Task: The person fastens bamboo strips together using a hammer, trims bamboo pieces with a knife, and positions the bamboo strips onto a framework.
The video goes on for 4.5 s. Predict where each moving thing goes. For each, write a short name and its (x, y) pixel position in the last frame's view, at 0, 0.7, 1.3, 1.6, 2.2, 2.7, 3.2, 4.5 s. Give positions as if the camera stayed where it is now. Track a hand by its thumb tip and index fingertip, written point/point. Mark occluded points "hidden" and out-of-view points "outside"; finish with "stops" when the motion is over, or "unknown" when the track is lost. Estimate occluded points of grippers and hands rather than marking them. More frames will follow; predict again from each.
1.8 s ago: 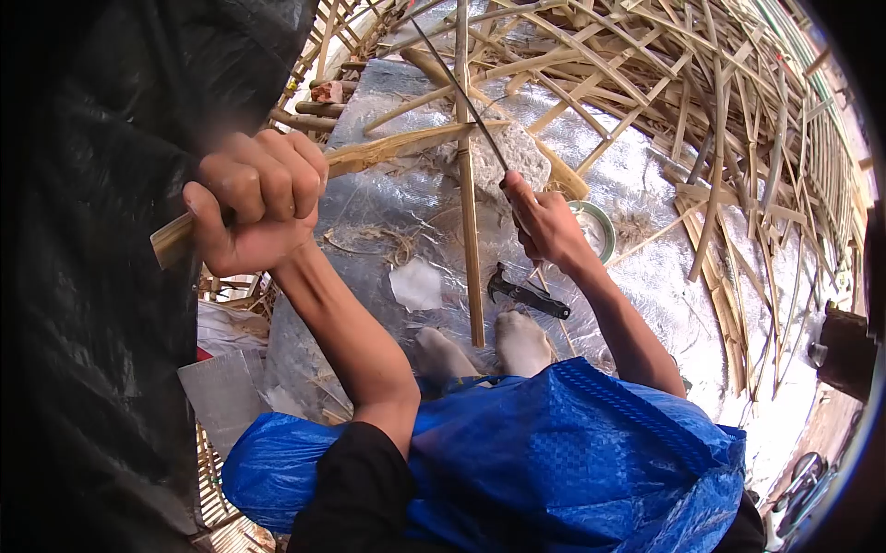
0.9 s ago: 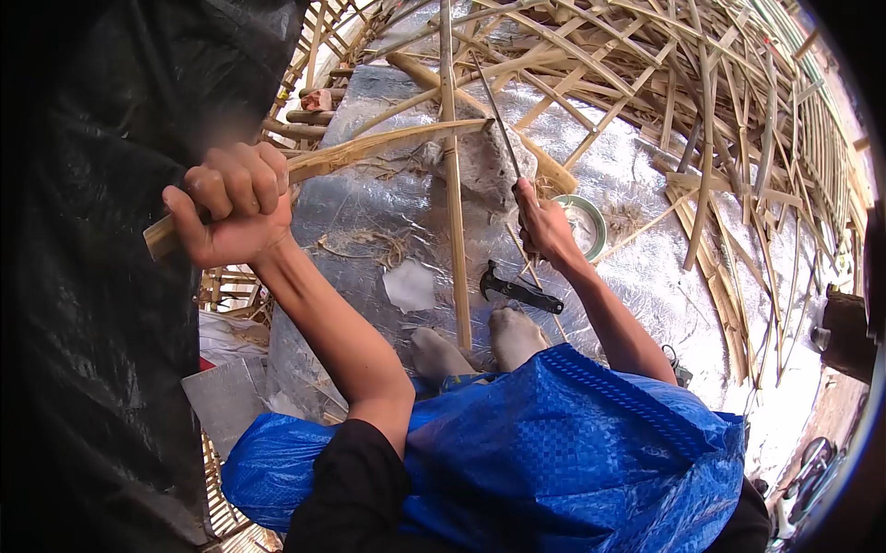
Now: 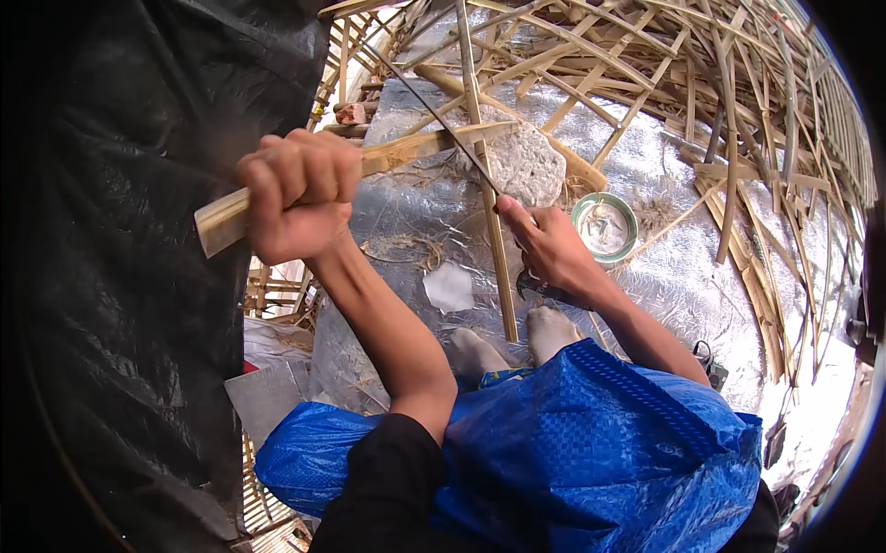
large knife: (457, 141) (535, 95) (554, 113) (524, 126) (520, 163) (624, 71) (642, 68) (532, 149)
short flat bamboo strip: (377, 158) (371, 158) (407, 136) (363, 167) (384, 128) (371, 154) (364, 166) (348, 165)
left hand: (221, 179)/(277, 208) (199, 173)/(262, 209) (176, 71)/(267, 114) (162, 98)/(252, 139) outside/(279, 64) outside/(307, 76) outside/(273, 90) (227, 38)/(276, 109)
right hand: (509, 189)/(529, 248) (580, 130)/(580, 211) (594, 159)/(571, 243) (581, 174)/(575, 251) (572, 189)/(562, 251) (662, 163)/(610, 234) (671, 154)/(632, 223) (584, 187)/(585, 250)

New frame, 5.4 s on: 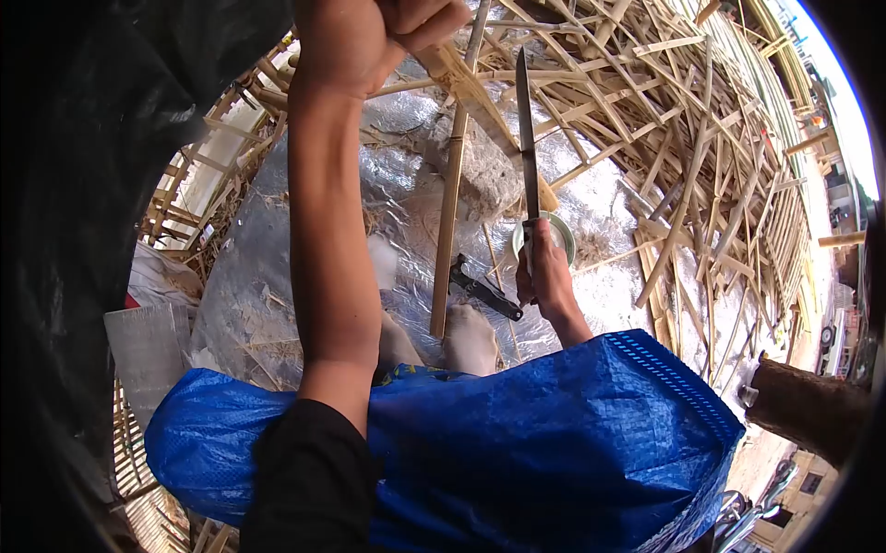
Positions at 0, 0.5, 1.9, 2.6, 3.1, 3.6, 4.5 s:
large knife: (529, 173) (532, 173) (500, 168) (503, 143) (496, 128) (490, 140) (495, 150)
short flat bamboo strip: (460, 80) (476, 83) (428, 62) (396, 65) (410, 61) (396, 62) (404, 68)
left hand: outside outside/(340, 1) outside outside/(270, 23) outside/(279, 26) outside/(269, 23) outside/(287, 28)
right hand: (544, 221)/(526, 272) (543, 219)/(532, 268) (521, 215)/(502, 268) (536, 184)/(511, 241) (528, 165)/(515, 230) (517, 175)/(513, 235) (509, 179)/(510, 239)

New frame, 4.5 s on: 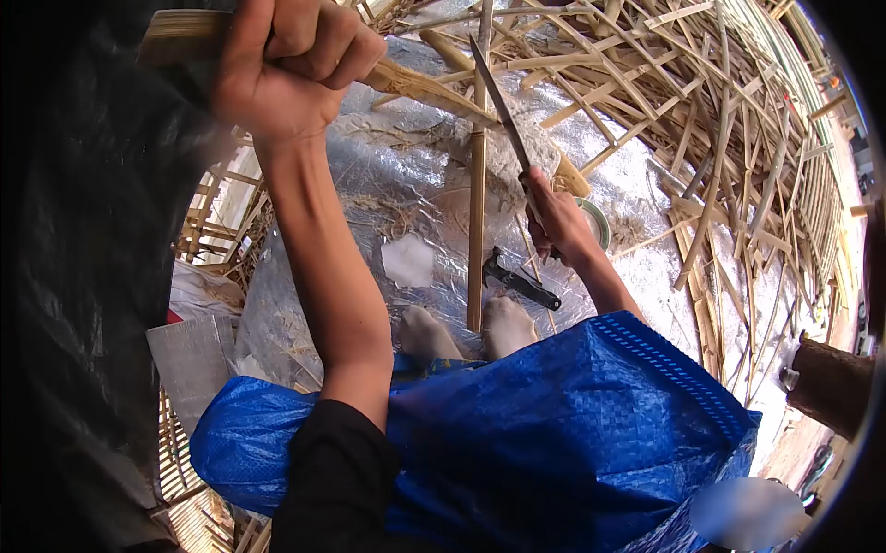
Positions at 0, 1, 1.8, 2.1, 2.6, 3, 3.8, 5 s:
large knife: (515, 141) (631, 106) (684, 149) (744, 163) hidden (681, 4) (723, 74) (552, 117)
short flat bamboo strip: (395, 77) (427, 45) (413, 102) (495, 48) (623, 16) (547, 103) outside (503, 6)
left hand: outside/(275, 59) (115, 111)/(284, 27) (169, 101)/(251, 84) (296, 58)/(334, 43) outside outside unknown
right hand: (532, 169)/(539, 230) (654, 183)/(586, 223) (624, 181)/(615, 195) (707, 134)/(700, 128) outside outside (669, 71)/(660, 115) (595, 169)/(568, 229)

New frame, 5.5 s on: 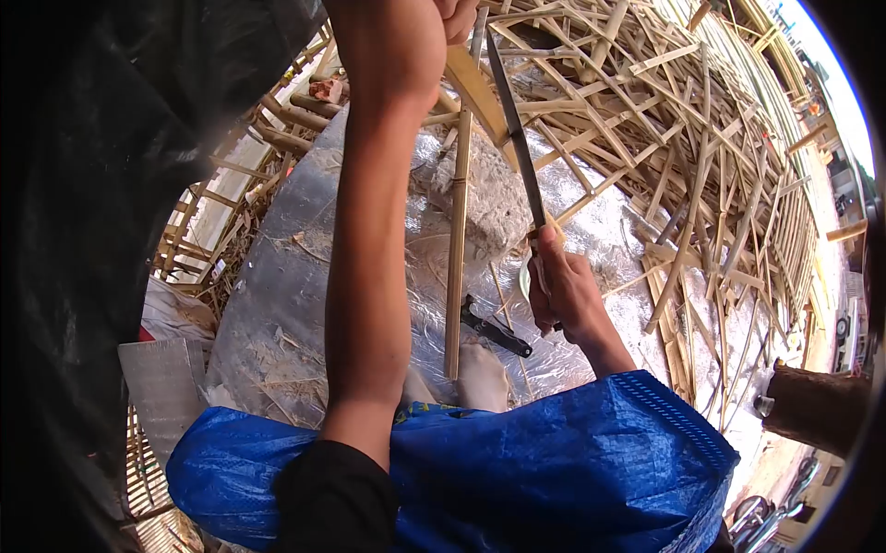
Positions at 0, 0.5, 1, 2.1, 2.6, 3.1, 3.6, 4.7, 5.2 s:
large knife: (529, 177) (521, 177) (541, 198) (531, 212) (644, 126) (566, 160) (504, 189) (493, 209) (491, 184)
short flat bamboo strip: (471, 83) (441, 87) (432, 94) (410, 123) (470, 130) (449, 120) (432, 111) (281, 167) (489, 120)
left hand: outside outside/(335, 7) outside/(305, 19) (190, 12)/(261, 52) unknown
right hand: (558, 226)/(539, 284) (553, 220)/(541, 279) (561, 229)/(555, 278) (532, 246)/(518, 290) (627, 202)/(561, 253) unknown

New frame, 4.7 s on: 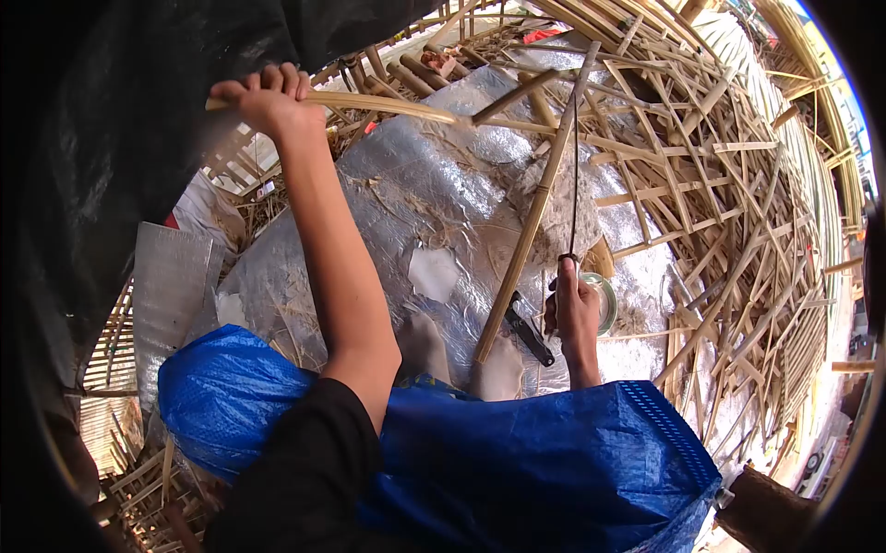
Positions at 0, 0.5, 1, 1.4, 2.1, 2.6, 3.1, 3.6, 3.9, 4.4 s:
large knife: (573, 221) (575, 201) (575, 201) (566, 195) (558, 189) (558, 185) (565, 215) (562, 212) (576, 203) (557, 185)
short flat bamboo strip: (408, 109) (588, 145) (453, 154) hidden hidden (403, 213) (402, 227) (419, 229) stops
left hand: (217, 81)/(261, 90) (417, 136)/(442, 149) (413, 202)/(366, 210) (178, 289)/(186, 320) (291, 322)/(284, 346) (345, 241)/(326, 247) (343, 215)/(325, 205) (382, 313)/(366, 282) (411, 290)/(391, 281) (404, 305)/(397, 294)
right hand: (570, 259)/(556, 295) (527, 143)/(525, 145) (483, 172)/(497, 166) (570, 257)/(578, 262) (552, 246)/(563, 259) (558, 244)/(566, 260) (572, 257)/(565, 290) (546, 264)/(544, 292) (552, 258)/(558, 272) (552, 281)/(573, 271)

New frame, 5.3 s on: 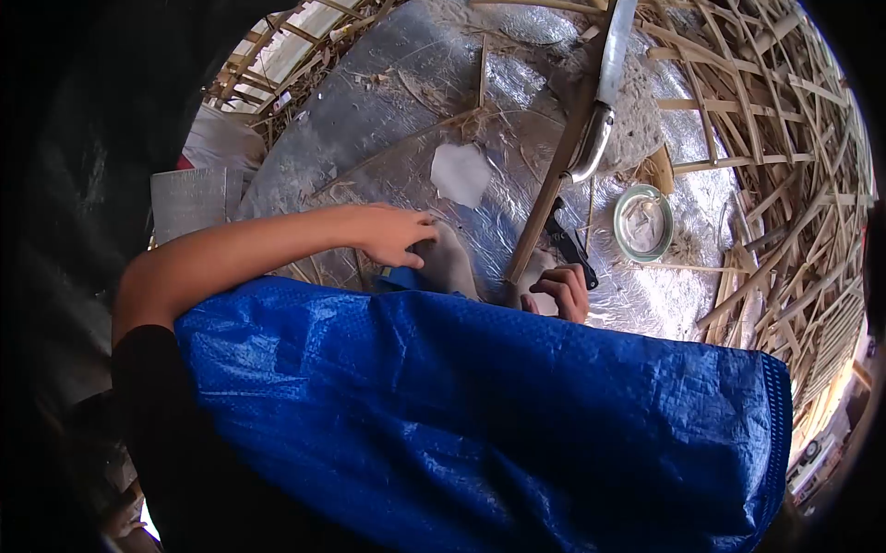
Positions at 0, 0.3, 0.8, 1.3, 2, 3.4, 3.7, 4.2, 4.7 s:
large knife: (611, 76) (611, 76) (611, 76) (612, 77) outside (432, 81) stops
black claw hammer: (570, 249) (558, 236) (584, 241) (611, 278) (756, 175) (695, 255) stops
long narrow bamboo strip: (572, 131) (572, 131) (572, 131) (572, 131) (572, 131) (572, 131) (623, 77) (609, 68) (600, 59)
thin bamboo slat: hidden hidden hidden hidden hidden (744, 321) (742, 321) (800, 313) (770, 355)
left hand: (418, 261)/(429, 233) (414, 255)/(419, 227) (440, 215)/(430, 195) (607, 169)/(568, 146) outside/(448, 39) (442, 156)/(416, 153) (599, 152)/(585, 177) (593, 140)/(570, 174) (579, 130)/(560, 169)
right hand: (552, 268)/(562, 262) (563, 244)/(583, 226) (596, 249)/(607, 235) (625, 278)/(624, 264) (760, 142)/(741, 160) (729, 341)/(733, 348) (722, 346)/(726, 354) (773, 337)/(768, 334) (723, 280)/(731, 280)

